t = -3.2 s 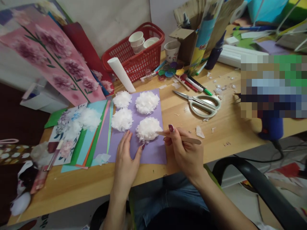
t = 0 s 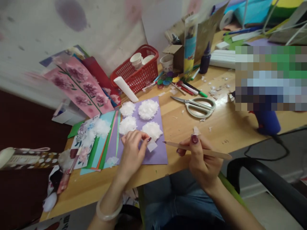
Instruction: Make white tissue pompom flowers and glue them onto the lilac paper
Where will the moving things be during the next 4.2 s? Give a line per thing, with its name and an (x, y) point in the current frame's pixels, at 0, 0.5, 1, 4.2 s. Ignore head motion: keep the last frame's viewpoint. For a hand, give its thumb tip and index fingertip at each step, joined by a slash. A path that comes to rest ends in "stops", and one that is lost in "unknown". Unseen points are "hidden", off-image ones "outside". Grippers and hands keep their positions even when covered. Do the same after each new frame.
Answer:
pointed wooden craft stick: (198, 151) (180, 145) (177, 142) hidden
small white tissue square: (152, 146) (157, 136) hidden hidden
left hand: (146, 137)/(147, 141) (150, 138)/(151, 135) (146, 151)/(143, 138) (85, 147)/(86, 143)
right hand: (190, 137)/(180, 146) (173, 138)/(169, 147) (169, 136)/(165, 141) unknown

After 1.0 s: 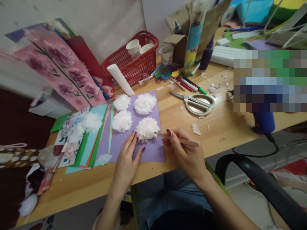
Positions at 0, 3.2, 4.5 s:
pointed wooden craft stick: (177, 139) hidden (184, 159)
left hand: (142, 147)/(139, 134) (72, 142)/(74, 139) (68, 133)/(70, 134)

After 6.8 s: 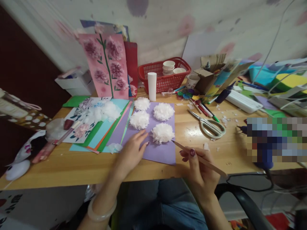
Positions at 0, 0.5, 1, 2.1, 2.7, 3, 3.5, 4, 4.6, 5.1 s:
pointed wooden craft stick: (199, 158) (205, 147) (205, 145) (203, 167) (185, 155) (184, 153) (174, 152) (193, 160) (202, 159) (204, 152)
small white tissue square: hidden hidden hidden (164, 150) (164, 139) hidden hidden hidden hidden hidden
left hand: (145, 141)/(148, 133) (86, 113)/(89, 103) (94, 110)/(97, 108) (160, 149)/(161, 153) (161, 141)/(162, 140) (152, 145)/(148, 128) (153, 145)/(150, 130) (153, 145)/(150, 131) (151, 146)/(151, 136) (92, 116)/(91, 117)
right hand: (191, 152)/(185, 151) (200, 140)/(192, 143) (198, 139)/(197, 141) (196, 161)/(192, 161) (181, 154)/(176, 150) (180, 150)/(173, 146) (171, 149)/(164, 146) (185, 153)/(181, 152) (193, 155)/(187, 153) (197, 146)/(191, 146)

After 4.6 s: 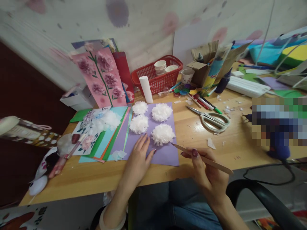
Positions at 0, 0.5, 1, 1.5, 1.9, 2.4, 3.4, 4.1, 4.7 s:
pointed wooden craft stick: (202, 158) (205, 151) (205, 150) (204, 150) (197, 148) (188, 136) (188, 142) (195, 142) (184, 141)
small white tissue square: hidden hidden (97, 126) (110, 134) (122, 139) (164, 150) hidden hidden hidden
left hand: (152, 150)/(151, 139) (94, 129)/(93, 129) (96, 130)/(92, 123) (104, 134)/(111, 135) (117, 135)/(123, 134) (167, 153)/(160, 143) (159, 142)/(155, 134) (155, 146)/(151, 132) (155, 147)/(154, 136)
right hand: (193, 154)/(186, 153) (197, 145)/(191, 145) (198, 145)/(192, 146) (196, 146)/(190, 148) (189, 144)/(183, 148) (184, 134)/(179, 137) (185, 140)/(179, 142) (189, 138)/(184, 142) (180, 139)/(174, 141)

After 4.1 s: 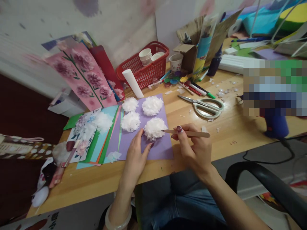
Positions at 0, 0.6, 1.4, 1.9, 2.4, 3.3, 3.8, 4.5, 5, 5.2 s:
pointed wooden craft stick: (186, 133) (175, 134) (186, 136) (169, 146) (183, 146) (217, 152) (207, 155) (251, 151) (250, 146) (247, 160)
left hand: (148, 142)/(143, 128) (149, 143)/(147, 132) (149, 143)/(149, 133) (149, 143)/(148, 133) (149, 143)/(148, 133) (160, 141)/(160, 131) (171, 153)/(172, 160) (174, 155)/(168, 161) (186, 140)/(190, 138) (184, 144)/(188, 147)
right hand: (179, 129)/(175, 135) (170, 132)/(164, 135) (179, 134)/(175, 135) (167, 145)/(160, 145) (180, 147)/(172, 143) (207, 147)/(200, 146) (206, 152)/(198, 153) (249, 146)/(246, 149) (247, 138)/(236, 142) (234, 154)/(228, 152)

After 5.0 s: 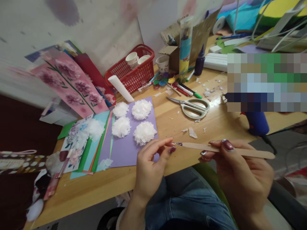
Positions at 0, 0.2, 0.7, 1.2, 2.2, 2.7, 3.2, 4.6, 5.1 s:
pointed wooden craft stick: (224, 149) (222, 164) (205, 182) (230, 158) (159, 165) (163, 167) (167, 168) (172, 146) (165, 143)
left hand: (169, 146)/(173, 143) (167, 150)/(173, 151) (164, 157)/(160, 155) (175, 147)/(173, 167) (75, 150)/(78, 147) (92, 139)/(93, 132) (97, 126)/(100, 126) (145, 142)/(147, 141) (128, 152)/(124, 139)
right hand: (221, 142)/(213, 146) (212, 157)/(205, 156) (192, 184)/(194, 167) (221, 154)/(216, 149) (155, 167)/(147, 173) unknown

